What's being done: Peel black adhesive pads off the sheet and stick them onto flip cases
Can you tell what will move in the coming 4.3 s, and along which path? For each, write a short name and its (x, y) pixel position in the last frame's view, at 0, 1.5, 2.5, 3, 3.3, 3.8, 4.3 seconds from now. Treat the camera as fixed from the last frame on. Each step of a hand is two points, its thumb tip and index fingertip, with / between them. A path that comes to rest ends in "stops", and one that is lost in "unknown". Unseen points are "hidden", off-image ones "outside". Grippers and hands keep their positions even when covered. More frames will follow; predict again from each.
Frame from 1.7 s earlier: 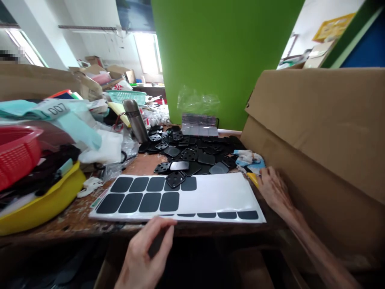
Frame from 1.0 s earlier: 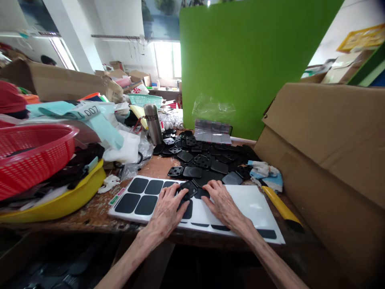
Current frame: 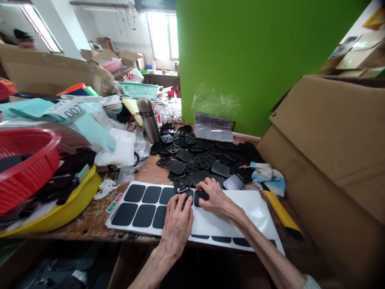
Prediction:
black adhesive pad: (201, 197) (236, 212) (202, 253) (195, 254) (194, 256) (191, 256) (189, 256)
black flip case: hidden (188, 174) (189, 225) (191, 230) (191, 230) stops
left hand: (189, 209)/(193, 198) (190, 182)/(196, 172) (181, 214)/(197, 215) (181, 218)/(198, 219) (181, 219)/(197, 221) (178, 220)/(195, 221) (177, 220)/(194, 221)
right hand: (202, 198)/(199, 192) (252, 219)/(249, 223) (218, 248)/(215, 258) (210, 252)/(208, 260) (209, 251)/(208, 263) (206, 252)/(204, 260) (203, 252)/(203, 261)

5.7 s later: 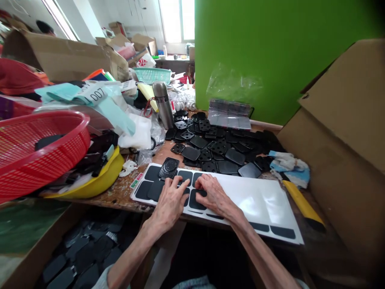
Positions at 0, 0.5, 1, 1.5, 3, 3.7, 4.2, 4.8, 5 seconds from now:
black adhesive pad: (197, 200) (197, 200) (197, 200) (196, 199) (239, 186) (216, 225) (211, 225) stops
black flip case: hidden hidden hidden hidden (189, 146) (206, 203) (207, 206) stops
left hand: (187, 193)/(192, 181) (187, 193)/(191, 182) (188, 192)/(192, 183) (185, 195)/(191, 182) (196, 151)/(197, 147) (198, 192)/(214, 193) (197, 194)/(215, 197) stops
right hand: (201, 192)/(198, 191) (201, 193)/(198, 192) (220, 190)/(214, 189) (201, 196)/(196, 190) (252, 190)/(247, 187) (235, 225)/(233, 234) (228, 226)/(226, 232) stops

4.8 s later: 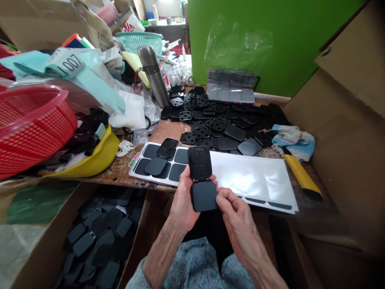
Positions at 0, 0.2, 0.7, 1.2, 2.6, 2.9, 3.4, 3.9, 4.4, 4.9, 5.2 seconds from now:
black adhesive pad: (205, 196) (204, 196) (203, 196) (201, 197) (143, 159) stops
black adhesive pad: (177, 172) (177, 172) (177, 172) (177, 172) (177, 172) (174, 174) (176, 175) (234, 170) (246, 169) (242, 184) (229, 200)
black flip case: (202, 180) (201, 180) (200, 180) (199, 181) (153, 151) stops
black flip case: hidden hidden hidden hidden hidden hidden hidden hidden (221, 133) (207, 166) (206, 175)
left hand: (191, 168)/(208, 169) (191, 168)/(208, 171) (190, 169)/(206, 168) (187, 169)/(205, 173) (169, 160)/(175, 153) (169, 160)/(176, 154) (171, 160)/(176, 154) (215, 147)/(220, 138) (219, 134)/(220, 136) (199, 156)/(214, 159) (198, 164)/(215, 168)
right hand: (219, 196)/(220, 203) (219, 196)/(219, 202) (217, 196)/(216, 201) (211, 196)/(215, 197) (179, 166)/(176, 165) (178, 167)/(174, 166) (187, 172)/(182, 174) (247, 168)/(245, 165) (261, 167)/(256, 167) (257, 185)/(254, 179) (247, 197)/(242, 203)

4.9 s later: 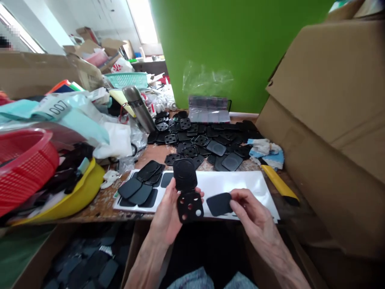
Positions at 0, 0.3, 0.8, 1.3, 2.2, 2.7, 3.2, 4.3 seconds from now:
black adhesive pad: (220, 204) (208, 223) (196, 225) (195, 224) (191, 223) (191, 224) (185, 229) (146, 190)
black flip case: (188, 190) (188, 199) (192, 205) (192, 205) (190, 205) (189, 206) (186, 210) (154, 178)
left hand: (179, 181)/(194, 182) (179, 189)/(196, 191) (181, 193)/(196, 190) (182, 193)/(196, 190) (179, 193)/(193, 191) (179, 194)/(194, 194) (174, 194)/(191, 194) (145, 178)/(142, 172)
right hand: (232, 203)/(230, 197) (223, 217)/(221, 223) (211, 219)/(206, 222) (209, 218)/(207, 224) (206, 218)/(205, 224) (205, 219)/(205, 226) (196, 219)/(198, 219) (153, 185)/(159, 187)

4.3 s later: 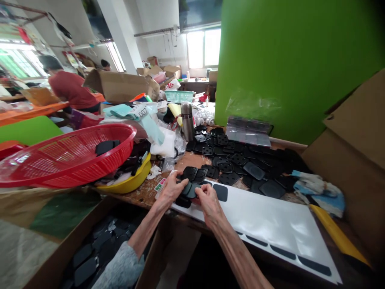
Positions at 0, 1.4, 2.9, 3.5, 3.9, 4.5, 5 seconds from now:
black adhesive pad: (220, 193) (220, 193) (220, 193) (231, 196) (231, 196) (233, 196) (271, 202)
left hand: (188, 179)/(184, 173) (196, 226)/(195, 217) (216, 203)/(218, 192) (215, 203)/(217, 191) (216, 203)/(217, 191) (216, 203)/(217, 191) (222, 194)/(220, 186)
right hand: (196, 188)/(201, 191) (245, 210)/(236, 209) (229, 195)/(222, 191) (227, 193)/(224, 192) (225, 194)/(220, 191) (225, 192)/(220, 189) (263, 205)/(261, 208)

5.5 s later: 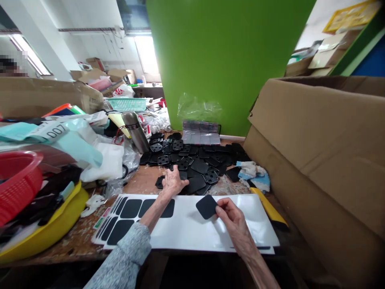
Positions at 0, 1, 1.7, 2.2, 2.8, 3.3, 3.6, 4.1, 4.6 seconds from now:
black adhesive pad: (207, 207) (200, 197) (225, 211) (229, 219) (213, 247) (193, 253) (192, 254) stops
black flip case: hidden (187, 208) (199, 208) (195, 214) (189, 224) (186, 231) stops
left hand: (186, 181)/(178, 169) (180, 210)/(188, 201) (201, 205)/(190, 196) unknown
right hand: (218, 207)/(217, 208) (211, 203)/(210, 205) (237, 215)/(236, 215) (240, 224)/(239, 223) (228, 243)/(219, 236) (209, 253)/(208, 262) (207, 253)/(205, 260) (205, 251)/(202, 257) (205, 250)/(201, 256)

